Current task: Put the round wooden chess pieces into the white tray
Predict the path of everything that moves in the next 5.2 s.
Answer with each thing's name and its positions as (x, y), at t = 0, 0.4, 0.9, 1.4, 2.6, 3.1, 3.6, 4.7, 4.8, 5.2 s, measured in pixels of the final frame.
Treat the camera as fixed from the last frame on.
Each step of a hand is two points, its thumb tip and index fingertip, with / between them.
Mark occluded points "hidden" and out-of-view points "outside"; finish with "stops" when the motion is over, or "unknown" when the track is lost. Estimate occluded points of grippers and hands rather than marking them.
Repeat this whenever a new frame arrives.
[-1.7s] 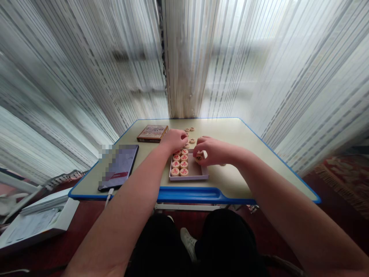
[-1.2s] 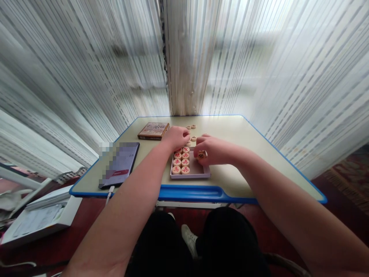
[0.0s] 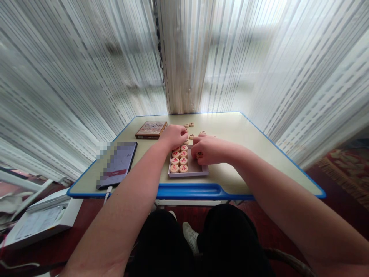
round wooden chess piece: hidden hidden hidden hidden (185, 136) (187, 132) (193, 128) (198, 152) (196, 157) (196, 164)
left hand: (187, 134)/(186, 136) (187, 134)/(186, 135) (180, 130)/(181, 132) (176, 139)/(184, 132) (187, 141)/(185, 140) (192, 135)/(188, 131) (194, 133)/(192, 126) (189, 123)/(189, 121) (189, 123)/(189, 122) (185, 132)/(183, 135)
right hand: (201, 160)/(196, 161) (201, 158)/(196, 160) (207, 129)/(199, 125) (206, 135)/(201, 132) (205, 134)/(205, 135) (200, 136)/(197, 133) (194, 129)/(197, 130) (201, 156)/(196, 149) (201, 162)/(195, 157) (203, 165)/(197, 161)

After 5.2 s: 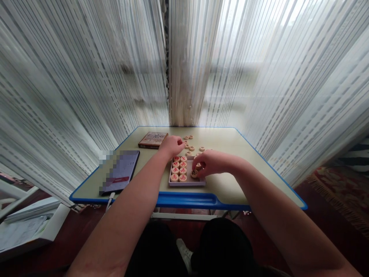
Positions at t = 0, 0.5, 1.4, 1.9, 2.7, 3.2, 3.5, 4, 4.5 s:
white tray: (187, 172) (187, 172) (187, 160) stops
round wooden chess piece: (194, 174) (192, 176) (194, 165) (198, 162) stops
left hand: (185, 144)/(182, 146) (184, 144)/(174, 154) (182, 137)/(176, 148) stops
right hand: (200, 175)/(195, 171) (202, 186)/(199, 182) (198, 169)/(194, 167) (199, 165)/(195, 164) (200, 164)/(196, 163) (199, 151)/(199, 153) (203, 144)/(200, 145) (199, 145)/(195, 145) (198, 146)/(196, 146)

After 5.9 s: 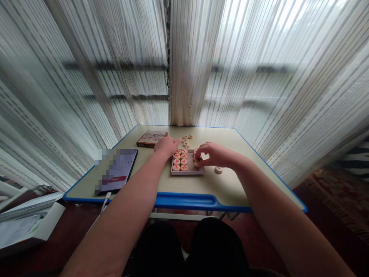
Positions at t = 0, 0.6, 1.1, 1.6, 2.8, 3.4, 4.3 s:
left hand: (181, 139)/(175, 149) (183, 140)/(175, 150) (183, 139)/(175, 150) (182, 137)/(175, 148) (183, 137)/(176, 150) (183, 137)/(178, 149) (188, 138)/(187, 148)
right hand: (199, 165)/(196, 162) (198, 166)/(196, 162) (198, 165)/(196, 163) (199, 166)/(194, 161) (217, 155)/(214, 150) (206, 148)/(197, 147) (208, 149)/(199, 146)

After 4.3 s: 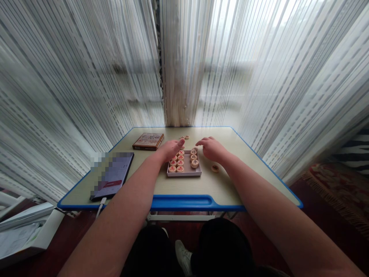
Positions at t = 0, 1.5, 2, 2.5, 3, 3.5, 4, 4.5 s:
round wooden chess piece: hidden (181, 144) (188, 139) (193, 138) (193, 137) (190, 139) (190, 142) (194, 165)
left hand: (184, 138)/(184, 147) (183, 137)/(183, 147) (189, 139)/(190, 144) (197, 143)/(197, 144) (192, 139)/(191, 141) (189, 139)/(188, 142) (189, 141)/(188, 145) (179, 140)/(178, 144)
right hand: (204, 147)/(195, 145) (206, 146)/(198, 143) (201, 135)/(198, 136) (196, 138)/(196, 140) (195, 136)/(195, 138) (192, 142)/(192, 142) (191, 146)/(189, 142) (197, 172)/(196, 167)

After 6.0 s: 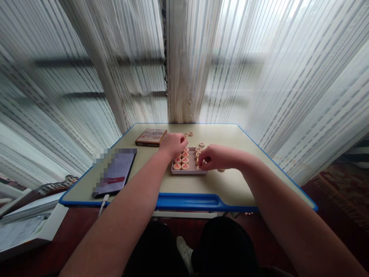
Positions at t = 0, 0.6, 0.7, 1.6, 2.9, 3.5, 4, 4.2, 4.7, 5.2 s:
round wooden chess piece: hidden hidden hidden (210, 147) (209, 149) (209, 149) (209, 150) (208, 151) (207, 142) (201, 145)
left hand: (186, 140)/(184, 144) (186, 140)/(184, 144) (185, 139)/(184, 143) (178, 140)/(180, 142) (179, 140)/(180, 143) stops
right hand: (206, 167)/(201, 170) (204, 167)/(197, 171) (205, 167)/(197, 171) (216, 145)/(216, 143) (213, 152)/(206, 147) (211, 153)/(207, 148) (211, 154)/(206, 148) (211, 156)/(204, 150) (205, 145)/(202, 140) (201, 148)/(198, 141)

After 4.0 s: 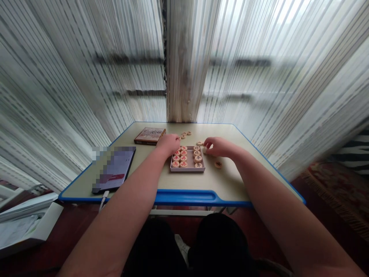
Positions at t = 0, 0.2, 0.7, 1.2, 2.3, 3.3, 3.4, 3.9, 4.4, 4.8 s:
round wooden chess piece: (206, 148) (205, 149) (204, 141) (199, 144) (198, 161) stops
right hand: (208, 152)/(204, 147) (208, 154)/(202, 149) (203, 143)/(200, 139) (198, 146)/(196, 139) (203, 169)/(197, 162) (203, 170)/(197, 164) (202, 170)/(197, 164) (203, 170)/(196, 165) (203, 170)/(196, 164) (196, 143)/(194, 145)

